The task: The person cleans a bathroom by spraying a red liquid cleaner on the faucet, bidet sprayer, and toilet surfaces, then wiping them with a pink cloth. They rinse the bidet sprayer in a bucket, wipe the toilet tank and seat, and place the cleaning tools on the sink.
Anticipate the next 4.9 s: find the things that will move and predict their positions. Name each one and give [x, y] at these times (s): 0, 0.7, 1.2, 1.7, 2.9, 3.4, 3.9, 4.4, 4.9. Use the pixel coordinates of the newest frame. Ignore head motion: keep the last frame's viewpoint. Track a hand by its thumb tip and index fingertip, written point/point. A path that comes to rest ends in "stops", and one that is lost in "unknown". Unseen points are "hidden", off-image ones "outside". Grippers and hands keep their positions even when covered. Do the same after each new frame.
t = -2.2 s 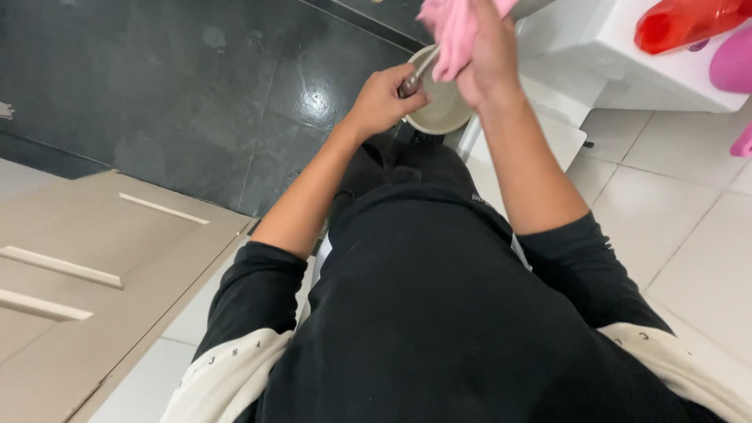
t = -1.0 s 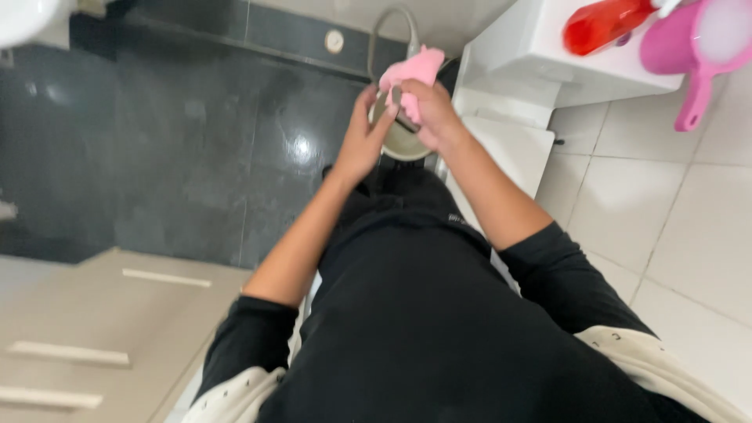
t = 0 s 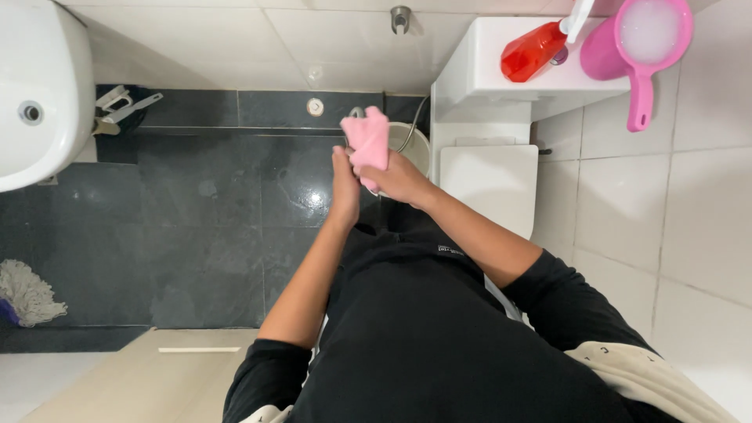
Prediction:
pink cloth: [368, 141] [424, 126] [440, 122] [455, 106] [415, 172] [389, 179] [398, 176] [402, 172] [413, 163]
metal bidet sprayer with hose: [356, 159] [400, 149] [415, 135] [435, 96] [398, 149] [369, 163] [376, 161] [381, 155] [389, 151]
red spray bottle: [538, 49] [538, 49] [538, 49] [538, 49] [538, 49] [526, 98] [454, 126] [458, 138] [526, 94]
left hand: [341, 152]/[356, 152] [404, 159]/[397, 136] [418, 140]/[412, 121] [432, 95]/[440, 77] [412, 152]/[423, 156] [380, 163]/[394, 166] [383, 160]/[401, 161] [387, 156]/[406, 159] [400, 148]/[418, 152]
right hand: [362, 167]/[352, 157] [412, 149]/[411, 127] [432, 151]/[438, 119] [431, 123]/[437, 110] [533, 108]/[547, 103] [534, 55]/[542, 38] [450, 71]/[451, 77] [450, 83]/[452, 84] [549, 60]/[566, 52]

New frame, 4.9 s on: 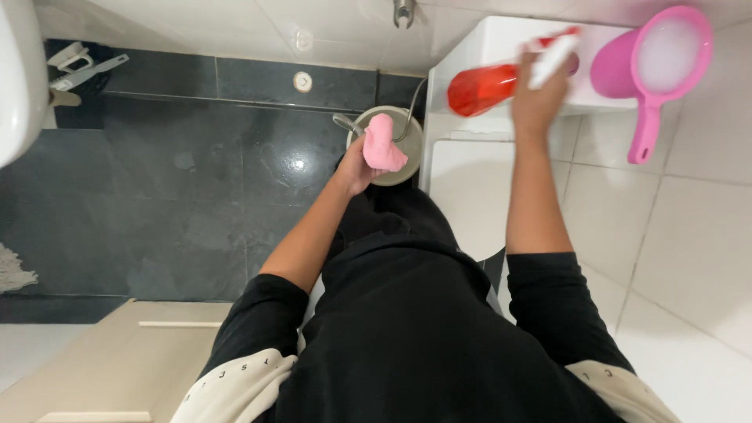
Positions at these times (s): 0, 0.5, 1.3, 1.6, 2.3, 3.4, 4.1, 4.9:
pink cloth: [382, 145] [396, 134] [450, 24] [425, 32] [432, 34] [408, 26] [416, 43] [471, 202]
metal bidet sprayer with hose: [357, 130] [374, 138] [360, 162] [359, 169] [359, 164] [362, 158] [366, 154] [396, 46]
red spray bottle: [499, 85] [549, 56] [563, 70] stops
left hand: [369, 129]/[387, 133] [379, 127]/[395, 131] [358, 156]/[367, 130] [356, 158]/[365, 135] [355, 158]/[367, 136] [353, 150]/[368, 134] [362, 145]/[370, 124] [396, 69]/[388, 46]
right hand: [525, 50]/[544, 43] [566, 47]/[616, 30] [435, 40]/[458, 25] [423, 10]/[461, 12] [457, 29]/[450, 23] [422, 4]/outside [406, 47]/[425, 22] [467, 197]/[471, 185]

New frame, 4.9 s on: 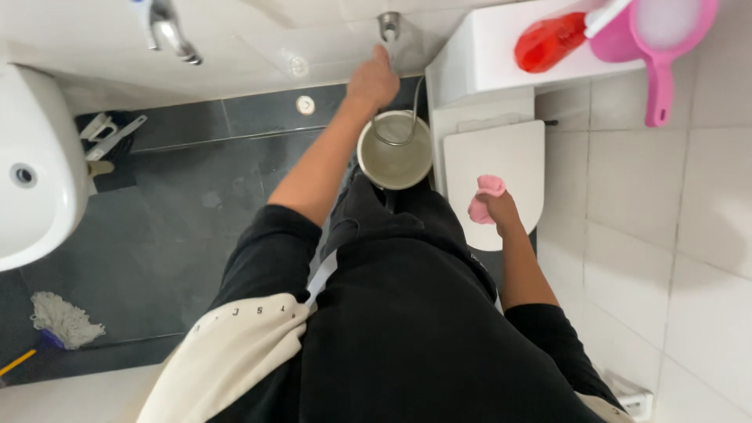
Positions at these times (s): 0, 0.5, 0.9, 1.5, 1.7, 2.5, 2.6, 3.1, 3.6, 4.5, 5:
pink cloth: [485, 197] [489, 213] [480, 201] [467, 179] [469, 179] [459, 138] [448, 123] [496, 70] [553, 5] [341, 172] [299, 205]
metal bidet sprayer with hose: [387, 52] [374, 19] [368, 23] [368, 17] [366, 8] [355, 12] stops
red spray bottle: [557, 39] [557, 39] [557, 39] [557, 39] [557, 39] [557, 39] [557, 39] [557, 39] outside [306, 195] [247, 252]
pink plastic water dipper: [660, 24] [660, 24] [660, 24] [660, 24] [660, 24] [660, 24] [660, 24] [660, 24] [660, 24] [564, 52] [401, 149]
left hand: [390, 75]/[380, 54] [379, 14]/[367, 9] [384, 30]/[369, 3] [385, 14]/[372, 15] [384, 8]/[365, 2] [415, 71]/[402, 79] [445, 112]/[439, 107] [507, 94]/[501, 70] [546, 35]/outside [355, 183]/[335, 162] [312, 217]/[296, 197]
right hand: [479, 192]/[483, 180] [481, 209]/[484, 202] [475, 196]/[478, 186] [460, 175]/[462, 165] [462, 175]/[463, 163] [451, 145]/[459, 123] [444, 133]/[457, 100] [602, 88]/[611, 72] [606, 92]/[628, 75] [555, 93]/[558, 102] [455, 159]/[464, 168]

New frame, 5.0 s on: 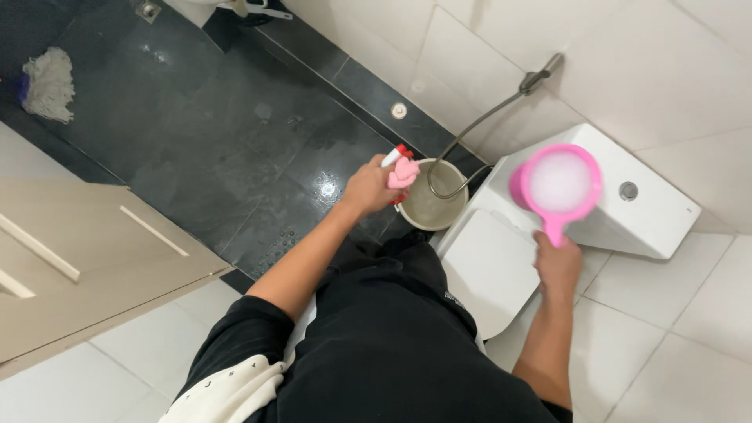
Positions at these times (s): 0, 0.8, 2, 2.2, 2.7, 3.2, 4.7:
pink cloth: [403, 174] [240, 183] [151, 42] [154, 40] [150, 35] [152, 44] [357, 274]
red spray bottle: [395, 165] [213, 176] [114, 19] [119, 13] [119, 11] [124, 19] hidden
pink plastic water dipper: [558, 184] [252, 132] outside outside outside outside outside
left hand: [406, 191]/[404, 168] [251, 195]/[242, 174] [156, 55]/[151, 34] [154, 53]/[155, 33] [150, 51]/[154, 32] [151, 55]/[159, 38] [362, 261]/[376, 273]
right hand: [541, 234]/[542, 245] [330, 180]/[343, 186] outside outside outside outside [366, 275]/[388, 261]

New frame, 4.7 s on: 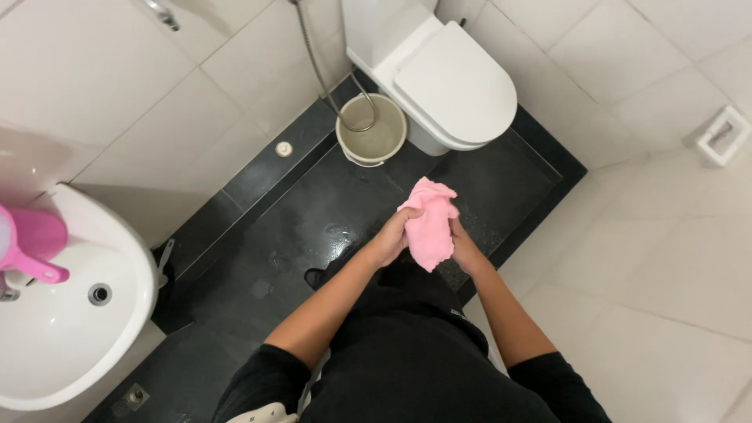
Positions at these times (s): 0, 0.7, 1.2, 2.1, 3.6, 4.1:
pink cloth: [430, 222] [552, 114] [576, 63] [565, 62] [557, 24] outside
red spray bottle: hidden hidden [597, 108] [569, 79] stops
left hand: [419, 212]/[436, 207] [549, 92]/[555, 105] [585, 42]/[578, 58] [573, 57]/[560, 66] [542, 25]/[534, 31] outside
right hand: [437, 219]/[433, 199] [539, 129]/[545, 114] [603, 96]/[608, 93] [579, 77]/[577, 70] outside outside

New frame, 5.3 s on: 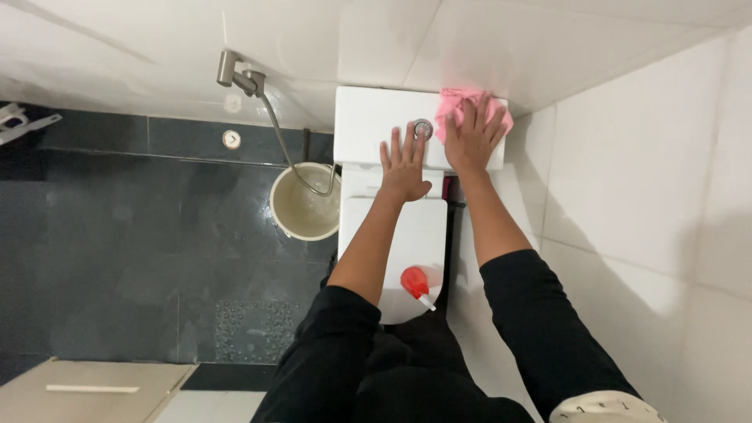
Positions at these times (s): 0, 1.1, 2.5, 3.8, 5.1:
pink cloth: [471, 113] [470, 154] [473, 143] [463, 164] [494, 153]
left hand: [430, 184]/[419, 128] [411, 174]/[378, 141] [419, 195]/[381, 148] [411, 194]/[378, 150] [400, 168]/[354, 145]
right hand: [446, 114]/[464, 97] [464, 168]/[475, 148] [466, 155]/[471, 141] [452, 182]/[460, 160] [476, 157]/[492, 137]

